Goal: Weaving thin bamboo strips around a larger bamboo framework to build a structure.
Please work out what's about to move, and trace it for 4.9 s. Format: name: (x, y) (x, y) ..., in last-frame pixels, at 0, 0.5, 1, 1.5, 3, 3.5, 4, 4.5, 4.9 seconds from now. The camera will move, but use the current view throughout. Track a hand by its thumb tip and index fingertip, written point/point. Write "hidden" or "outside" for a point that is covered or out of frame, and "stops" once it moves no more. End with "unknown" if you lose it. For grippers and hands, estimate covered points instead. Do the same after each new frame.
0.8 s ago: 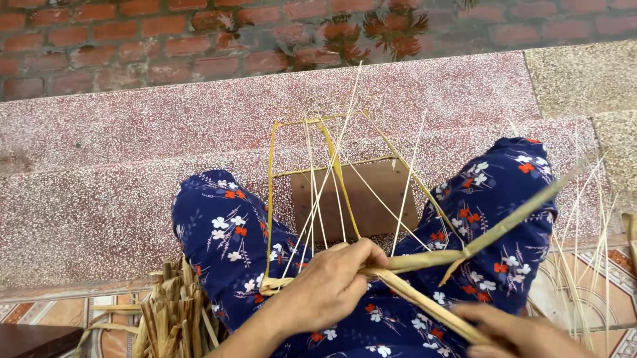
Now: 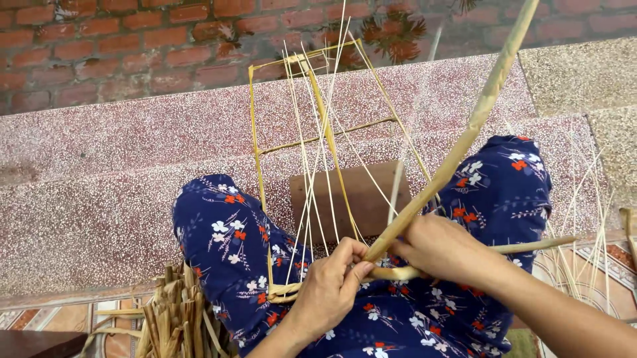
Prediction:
bamboo framework with thin ribs: (333, 164) (337, 175) (334, 168) (336, 179) (330, 173) (327, 173) (334, 179) (330, 169) (332, 181)
thick tan weaving strand: (463, 147) (465, 159) (516, 215) (542, 267) (462, 282) (443, 276) (445, 162) (448, 165) (471, 156)
pale greenish weaving strand: (508, 249) (428, 289) (402, 281) (421, 286) (451, 200) (437, 258) (434, 265) (443, 286) (553, 303)
left hand: (369, 261)/(365, 257) (380, 262)/(380, 254) (376, 254)/(378, 258) (378, 254)/(382, 252) (388, 243)/(381, 231) (391, 246)/(390, 242) (396, 252)/(388, 252) (390, 256)/(388, 250) (401, 243)/(401, 223)
right hand: (393, 247)/(391, 244) (382, 243)/(385, 242) (440, 277)/(405, 256) (440, 308)/(440, 292) (441, 263)/(428, 259) (461, 298)/(459, 265) (452, 267)/(435, 244) (413, 233)/(415, 229) (405, 226)/(406, 227)

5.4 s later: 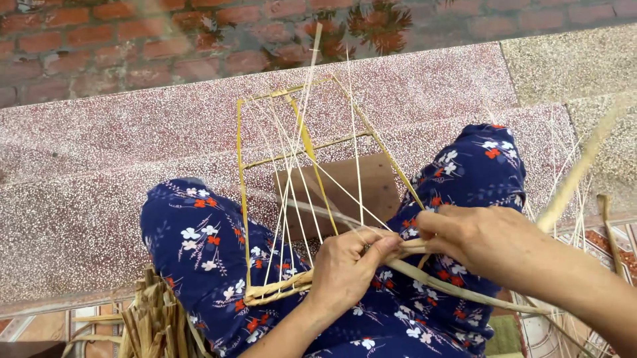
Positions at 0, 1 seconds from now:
thick tan weaving strand: (552, 212) (517, 230)
pale greenish weaving strand: (468, 295) (405, 276)
right hand: (421, 251)/(421, 232) (427, 293)/(434, 281)

